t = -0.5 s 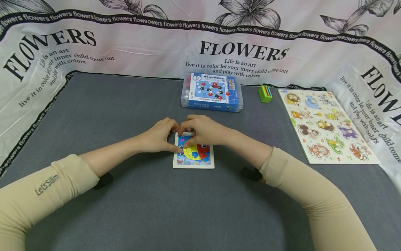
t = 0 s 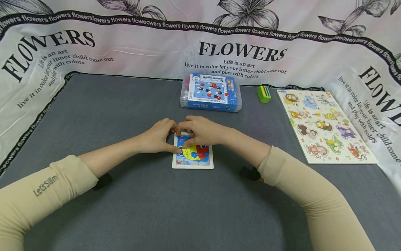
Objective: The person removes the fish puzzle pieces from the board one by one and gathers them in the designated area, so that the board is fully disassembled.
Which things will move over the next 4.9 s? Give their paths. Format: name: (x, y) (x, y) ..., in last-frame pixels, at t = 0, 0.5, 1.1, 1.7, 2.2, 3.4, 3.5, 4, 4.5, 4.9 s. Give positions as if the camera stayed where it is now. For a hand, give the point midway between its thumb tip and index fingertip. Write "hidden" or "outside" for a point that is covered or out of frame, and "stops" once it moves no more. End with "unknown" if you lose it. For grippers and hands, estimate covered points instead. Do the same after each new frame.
blue corner puzzle piece with yellow patch: (182, 141) (183, 141) (183, 140) (183, 140) (183, 138) (215, 125) (218, 124) (225, 128) (227, 132) (227, 133)
right hand: (184, 142) (184, 142) (183, 142) (183, 140) (185, 138) (218, 122) (221, 121) (226, 124) (227, 127) (227, 128)

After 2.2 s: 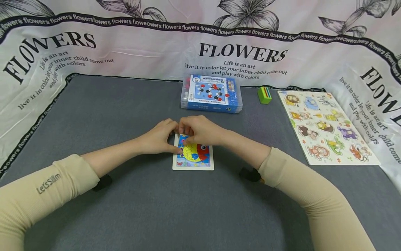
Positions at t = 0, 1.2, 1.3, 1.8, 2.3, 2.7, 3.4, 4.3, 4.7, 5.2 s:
blue corner puzzle piece with yellow patch: (184, 139) (216, 126) (218, 125) (226, 129) (227, 133) (227, 134) (227, 133) (227, 138) hidden hidden
right hand: (185, 139) (218, 123) (221, 122) (227, 125) (227, 128) (228, 129) (227, 127) (205, 135) (197, 140) (194, 142)

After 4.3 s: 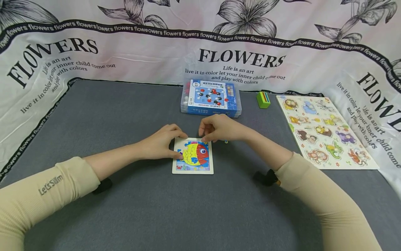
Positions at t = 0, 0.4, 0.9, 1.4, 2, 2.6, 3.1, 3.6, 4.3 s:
right hand: (205, 138) (197, 143) (194, 145) (193, 146) (193, 147) (193, 147) (192, 146) (191, 143) (199, 137)

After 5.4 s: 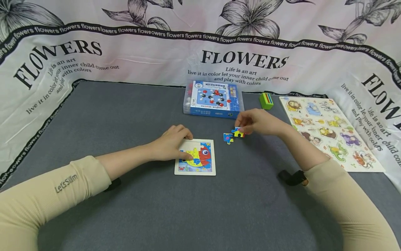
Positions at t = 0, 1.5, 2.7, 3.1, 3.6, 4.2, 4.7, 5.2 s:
left hand: (196, 148) (196, 148) (206, 149) stops
right hand: (240, 129) (243, 136) (214, 138) (207, 148) stops

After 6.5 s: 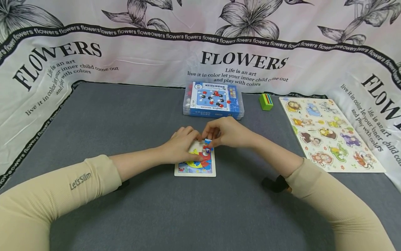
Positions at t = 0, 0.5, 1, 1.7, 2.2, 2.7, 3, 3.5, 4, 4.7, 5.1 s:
blue and red fish-eye puzzle piece: (207, 144) (224, 141) (246, 136) (257, 139) stops
left hand: (206, 150) (205, 150) (205, 150) (205, 150) (205, 150) (205, 150) (198, 149) (192, 153) stops
right hand: (209, 143) (224, 138) (246, 132) (257, 136) (257, 137) (256, 134) (245, 128) (207, 140) (191, 157) stops

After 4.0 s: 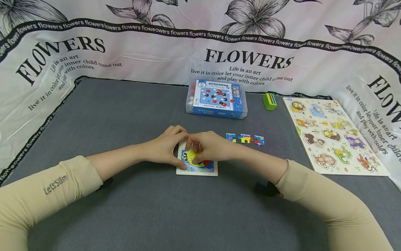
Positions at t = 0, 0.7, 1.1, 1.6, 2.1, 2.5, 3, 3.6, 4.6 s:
blue and yellow fish-tail puzzle piece: (187, 155) (186, 155) (187, 155) (187, 154) (188, 154) (188, 154) (187, 153) (200, 143) (232, 149)
right hand: (194, 155) (194, 156) (194, 156) (194, 156) (194, 155) (194, 153) (195, 152) (206, 140) (237, 145)

